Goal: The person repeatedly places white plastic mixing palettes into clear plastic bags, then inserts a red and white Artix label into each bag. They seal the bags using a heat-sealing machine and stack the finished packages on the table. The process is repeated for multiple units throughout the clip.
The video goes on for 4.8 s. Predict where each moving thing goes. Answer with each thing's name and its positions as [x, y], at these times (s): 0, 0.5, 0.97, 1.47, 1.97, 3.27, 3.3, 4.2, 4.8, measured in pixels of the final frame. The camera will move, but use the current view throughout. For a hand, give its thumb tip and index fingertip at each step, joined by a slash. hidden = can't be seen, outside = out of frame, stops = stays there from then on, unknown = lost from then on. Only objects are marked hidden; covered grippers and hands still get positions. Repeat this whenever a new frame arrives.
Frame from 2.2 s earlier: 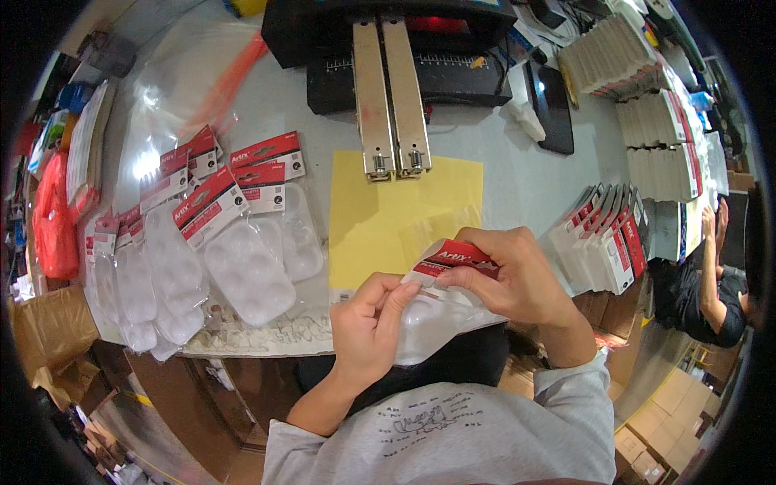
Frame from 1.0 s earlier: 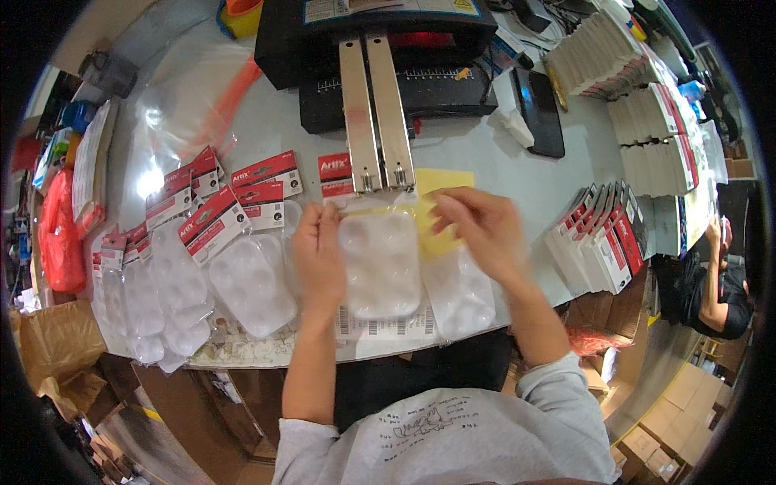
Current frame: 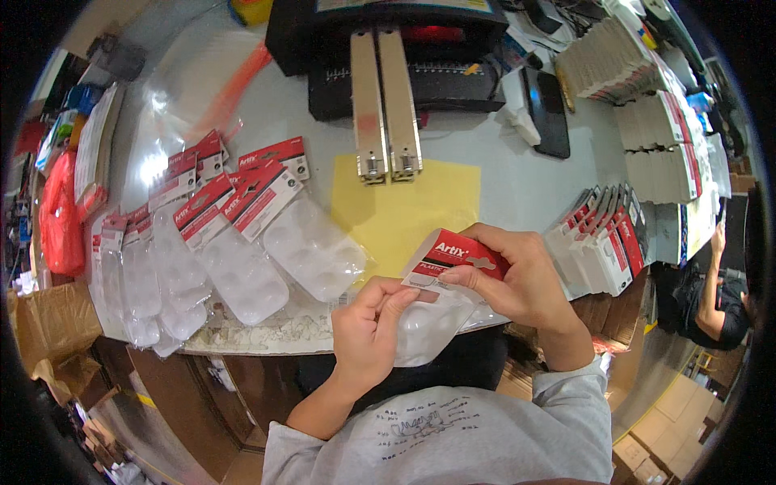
white palette in clear bag: [424, 325] [408, 314] [389, 290] [386, 301] [387, 296] [393, 331] [396, 333] [394, 317] [389, 268]
red and white Artix header card: [455, 267] [420, 248] [382, 213] [380, 225] [379, 213] [403, 264] [409, 267] [392, 241] [378, 182]
left hand: [408, 293]/[414, 292] [378, 274]/[381, 276] [338, 233]/[349, 249] [341, 233]/[350, 252] [334, 223]/[346, 246] [358, 273]/[364, 288] [364, 278]/[370, 287] [348, 265]/[358, 275] [334, 198]/[344, 217]
right hand: [449, 278]/[459, 250] [450, 252]/[460, 230] [436, 235]/[434, 248] [429, 232]/[432, 250] [432, 222]/[437, 239] [442, 246]/[437, 232] [439, 253]/[436, 236] [447, 266]/[441, 268] [431, 198]/[426, 212]

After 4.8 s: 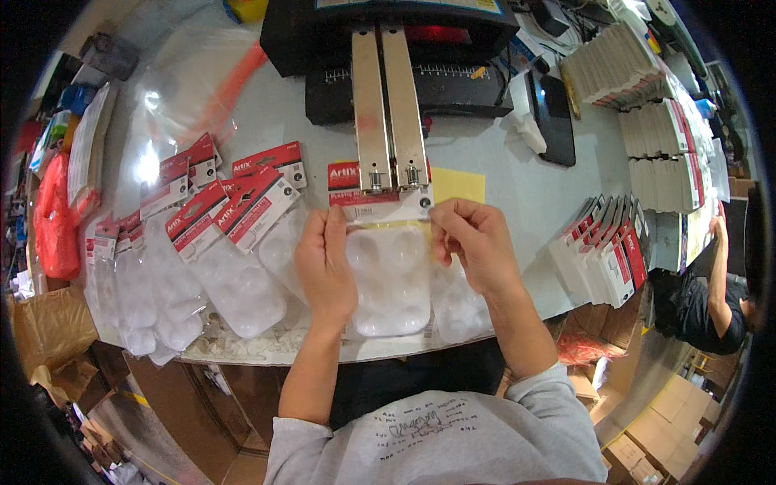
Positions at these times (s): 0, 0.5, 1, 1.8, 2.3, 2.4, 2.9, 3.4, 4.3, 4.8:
white palette in clear bag: [389, 280] [323, 277] [240, 272] [240, 272] [240, 272] [240, 272] [240, 272] [240, 272] hidden hidden
white palette in clear bag: [461, 306] [461, 306] [461, 306] [430, 340] [425, 350] [429, 345] [402, 336] [388, 266] [272, 275] [253, 271]
red and white Artix header card: [378, 192] [308, 186] [214, 199] [214, 199] [214, 199] [214, 199] [214, 199] [214, 199] hidden hidden
red and white Artix header card: hidden hidden [625, 260] [468, 281] [450, 287] [448, 275] [400, 254] [372, 175] [245, 202] [243, 191]
bunch of packaged Artix palettes: [235, 272] [235, 272] [235, 272] [235, 272] [235, 272] [235, 272] [235, 272] [235, 272] [235, 272] [219, 267]
left hand: [332, 208]/[343, 227] [279, 211]/[283, 212] [426, 271]/[411, 267] [415, 308]/[421, 298] [408, 303]/[407, 300] [394, 296]/[397, 296] [351, 282]/[362, 290] [330, 198]/[341, 217] [264, 288]/[209, 253] [239, 249]/[179, 234]
right hand: [434, 209]/[428, 223] [536, 219]/[549, 196] [599, 283]/[641, 217] [459, 294]/[470, 269] [448, 296]/[460, 269] [457, 278]/[469, 252] [461, 276]/[455, 283] [434, 194]/[425, 204] [523, 268]/[541, 231] [259, 244]/[284, 228]

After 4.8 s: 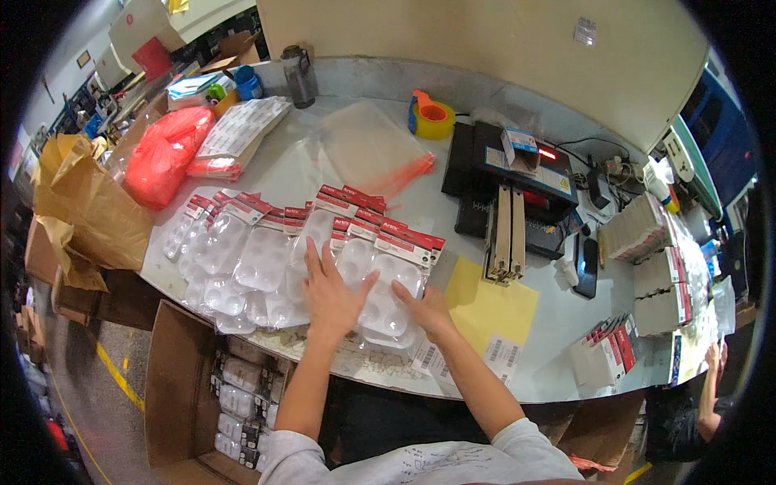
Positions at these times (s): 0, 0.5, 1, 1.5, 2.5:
white palette in clear bag: [390, 297] [435, 324] [397, 268] hidden hidden
red and white Artix header card: [409, 245] [449, 260] [398, 208] hidden hidden
bunch of packaged Artix palettes: [380, 279] [416, 301] [374, 253] [418, 289] [431, 312]
left hand: [379, 281]/[334, 247] [375, 286]/[361, 273] [353, 229]/[344, 233] [403, 359]/[363, 261] [415, 373]/[408, 292]
right hand: [393, 285]/[401, 288] [420, 322]/[439, 295] [388, 270]/[395, 255] [437, 379]/[443, 300] [436, 372]/[459, 286]

